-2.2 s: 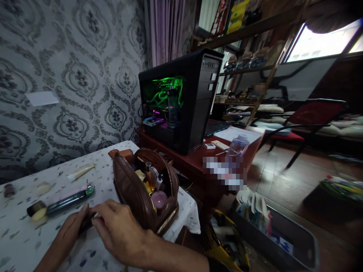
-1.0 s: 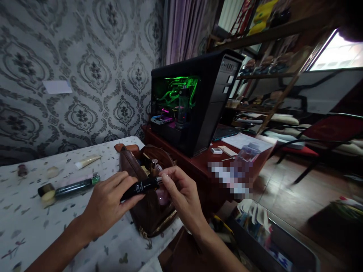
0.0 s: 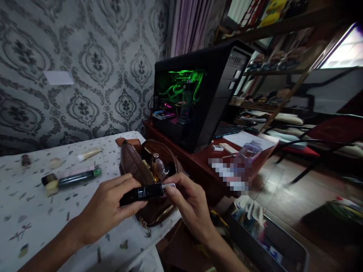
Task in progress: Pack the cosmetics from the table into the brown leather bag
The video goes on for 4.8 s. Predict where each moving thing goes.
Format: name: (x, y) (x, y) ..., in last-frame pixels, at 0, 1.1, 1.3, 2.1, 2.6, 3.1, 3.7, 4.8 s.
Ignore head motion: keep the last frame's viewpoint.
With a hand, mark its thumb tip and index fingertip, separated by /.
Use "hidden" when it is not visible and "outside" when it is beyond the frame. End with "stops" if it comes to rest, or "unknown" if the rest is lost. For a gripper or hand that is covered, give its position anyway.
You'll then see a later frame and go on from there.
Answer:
black cosmetic tube with silver cap: (145, 193) (154, 147) (152, 147) hidden hidden hidden hidden hidden
left hand: (145, 197)/(141, 196) (133, 174)/(140, 174) (132, 174)/(139, 176) (131, 174)/(139, 175) (131, 175)/(139, 175) stops
right hand: (167, 184)/(163, 188) (161, 140)/(161, 142) (157, 142)/(158, 143) (147, 147)/(149, 143) (147, 147)/(146, 144) (150, 135)/(151, 138) (152, 145)/(152, 141) (147, 155)/(148, 143)

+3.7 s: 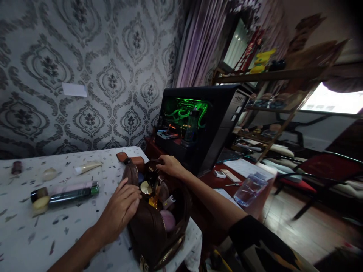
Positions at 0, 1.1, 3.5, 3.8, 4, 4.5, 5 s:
brown leather bag: (158, 215) (154, 213) (157, 205) stops
left hand: (137, 201)/(144, 201) (136, 203)/(143, 200) (120, 210)/(135, 192) unknown
right hand: (157, 165)/(158, 162) (153, 177)/(155, 164) (121, 248)/(125, 230) (126, 245)/(129, 236) (124, 246)/(128, 236) outside/(102, 264) (59, 252)/(65, 248)

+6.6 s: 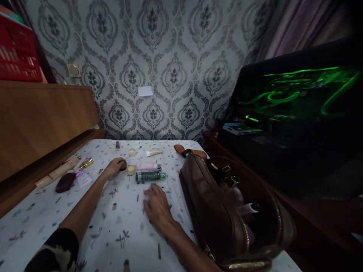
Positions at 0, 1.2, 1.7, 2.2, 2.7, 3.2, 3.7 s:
left hand: (127, 162)/(125, 161) (152, 155)/(150, 150) (141, 152)/(140, 148) (134, 154)/(133, 151) (135, 157)/(135, 160) (133, 169)/(135, 168) (150, 178)/(150, 172)

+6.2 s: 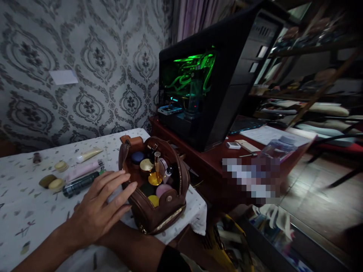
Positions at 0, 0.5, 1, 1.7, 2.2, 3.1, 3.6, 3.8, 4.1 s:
dark green bottle with green cap: (82, 184) (82, 184) (82, 184) (90, 186) (89, 191) (85, 196) (78, 200) (75, 201) (72, 205)
brown leather bag: (154, 184) (150, 184) (76, 198) stops
left hand: (124, 198)/(137, 184) (132, 196)/(145, 181) (100, 181)/(100, 165) (87, 187)/(87, 187) (89, 198)/(88, 188) (85, 205)/(83, 195) outside/(2, 203) outside (58, 203)/(63, 187)

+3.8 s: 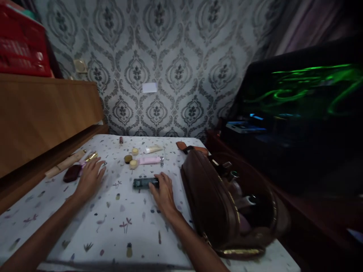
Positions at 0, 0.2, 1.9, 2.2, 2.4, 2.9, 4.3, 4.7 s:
dark green bottle with green cap: (146, 183) (146, 184) hidden hidden hidden hidden (151, 169) (151, 169)
brown leather bag: (230, 202) (230, 202) (236, 203) (235, 204) (235, 208) (202, 176) stops
left hand: (105, 167)/(105, 163) (139, 178)/(141, 168) (212, 207)/(239, 198) (213, 208)/(237, 201) (213, 206)/(238, 198) (163, 187)/(170, 173) (73, 174)/(73, 167) (76, 175)/(84, 174)

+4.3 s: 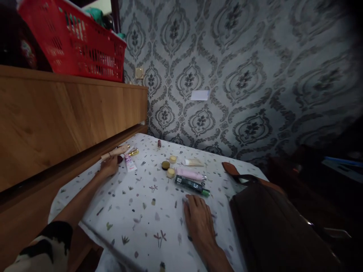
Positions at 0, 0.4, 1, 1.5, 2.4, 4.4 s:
dark red oval bottle: (118, 160) (119, 160) (117, 161) (121, 169) (141, 194) (236, 254)
left hand: (117, 164)/(118, 157) (120, 166)/(125, 167) (118, 162)/(117, 159) (126, 170)/(122, 171) (141, 196)/(143, 183) (207, 235)/(206, 210)

